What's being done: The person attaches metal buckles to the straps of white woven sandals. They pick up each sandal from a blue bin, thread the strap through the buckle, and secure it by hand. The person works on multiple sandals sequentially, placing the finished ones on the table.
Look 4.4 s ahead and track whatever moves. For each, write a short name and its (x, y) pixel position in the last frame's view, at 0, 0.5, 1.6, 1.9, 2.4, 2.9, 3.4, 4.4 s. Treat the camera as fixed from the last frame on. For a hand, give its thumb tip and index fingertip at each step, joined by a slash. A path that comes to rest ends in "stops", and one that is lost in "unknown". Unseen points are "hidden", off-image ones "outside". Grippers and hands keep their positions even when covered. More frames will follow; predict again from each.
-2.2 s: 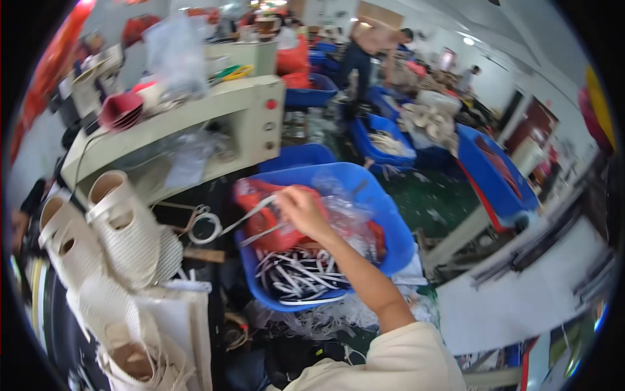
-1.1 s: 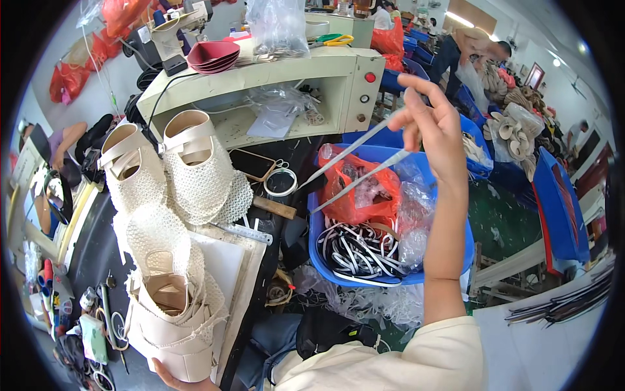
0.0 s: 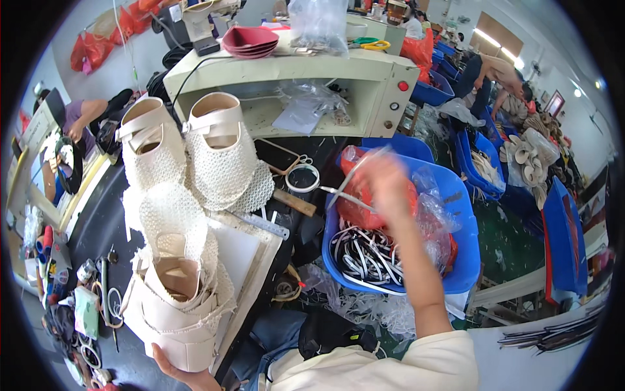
long white strap: (356, 171) (272, 272) (309, 269) (233, 259) (164, 384) (143, 377) (222, 238) (222, 238)
large stack of white sandal uppers: (178, 295) (190, 302) (191, 313) (195, 310) (188, 304) stops
small stack of buckled woven uppers: (223, 152) (223, 152) (223, 152) (223, 152) (223, 152) (224, 147) (212, 158) (110, 160)
single white woven sandal upper: hidden (178, 242) (242, 263) (265, 224) hidden hidden hidden hidden
left hand: (154, 346)/(156, 327) (165, 348)/(168, 323) (162, 375)/(161, 364) (166, 372)/(170, 368) outside (73, 320)/(64, 308) (220, 113)/(203, 100) (64, 168)/(83, 141)
right hand: (367, 164)/(362, 168) (191, 277)/(184, 273) (202, 252)/(198, 248) (223, 229)/(221, 219) (196, 255)/(194, 254) (245, 120)/(244, 143) (244, 130)/(239, 142) (92, 136)/(119, 151)

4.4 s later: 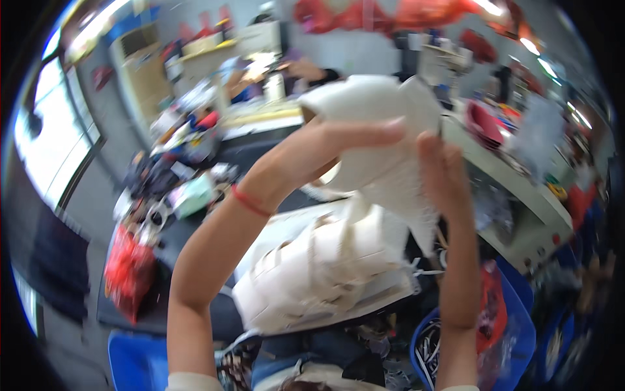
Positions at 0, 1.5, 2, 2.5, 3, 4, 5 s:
long white strap: (237, 341) hidden hidden (285, 44) (227, 85) (129, 191) (240, 13)
small stack of buckled woven uppers: (371, 142) (170, 276) (200, 262) (202, 268) stops
small stack of buckled woven uppers: (377, 154) (377, 154) (377, 154) (375, 158) (348, 137) (62, 157) (256, 221)
small bunch of woven sandal uppers: hidden hidden hidden hidden (344, 180) (344, 180) (388, 178)
left hand: (392, 134)/(393, 122) (136, 291)/(142, 270) (146, 233)/(125, 233) (207, 125)/(217, 116) (230, 135)/(232, 122) (43, 158)/(49, 146) (162, 136)/(165, 113)
right hand: (417, 135)/(407, 155) (180, 272)/(169, 274) (269, 211)/(271, 206) (405, 148)/(397, 155) (346, 113)/(349, 112) (191, 174)/(191, 190) (426, 160)/(416, 173)

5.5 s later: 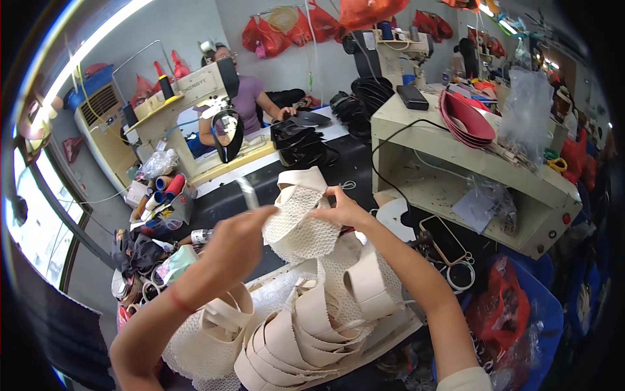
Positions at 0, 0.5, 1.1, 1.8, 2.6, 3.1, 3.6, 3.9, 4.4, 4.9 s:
long white strap: (249, 194) (342, 193) (310, 244) (303, 207) (294, 230) (285, 258) (314, 294) (320, 298) (313, 283) (197, 263)
small bunch of woven sandal uppers: (303, 215) (319, 201) (300, 221) (267, 237) (349, 299) (295, 287) (308, 278) (311, 270) (277, 291) hidden
white woven sandal upper: hidden hidden hidden hidden (358, 194) (358, 194) (341, 196) (290, 206) (290, 186) (246, 241)
white woven sandal upper: (300, 219) (300, 219) (300, 219) (300, 219) (300, 219) (300, 219) (300, 219) (302, 228) (291, 199) (255, 263)
left hand: (250, 235)/(272, 212) (312, 209)/(317, 200) (332, 201)/(305, 211) (259, 229)/(260, 219) (263, 312)/(245, 301) (347, 171)/(354, 159) (328, 202)/(339, 198) (331, 229)/(325, 222) (294, 203)/(292, 197) (225, 299)/(223, 286)
right hand: (314, 210)/(329, 195) (335, 208)/(325, 211) (335, 221)/(328, 220) (300, 217)/(294, 223) (307, 236)/(309, 224) (311, 308)/(292, 302) (330, 323)/(319, 318) (337, 323)/(330, 316) (324, 315)/(312, 309) (268, 302)/(258, 299)

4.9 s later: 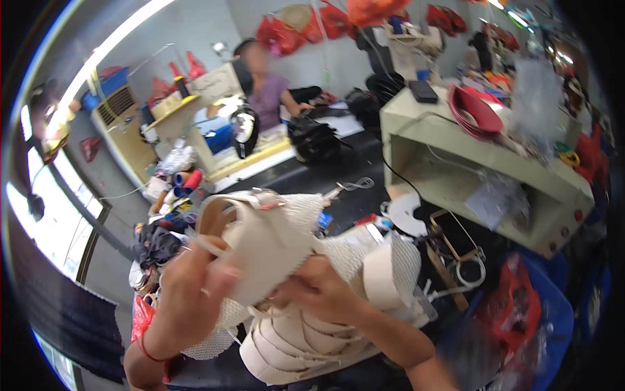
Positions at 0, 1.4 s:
long white strap: (210, 246) (94, 215)
large stack of white sandal uppers: (303, 337) (131, 366)
small stack of buckled woven uppers: (217, 327) (132, 389)
white woven sandal upper: (256, 227) (141, 215)
white woven sandal upper: (266, 249) (145, 241)
right hand: (275, 285)/(265, 282) (40, 110)/(70, 94)

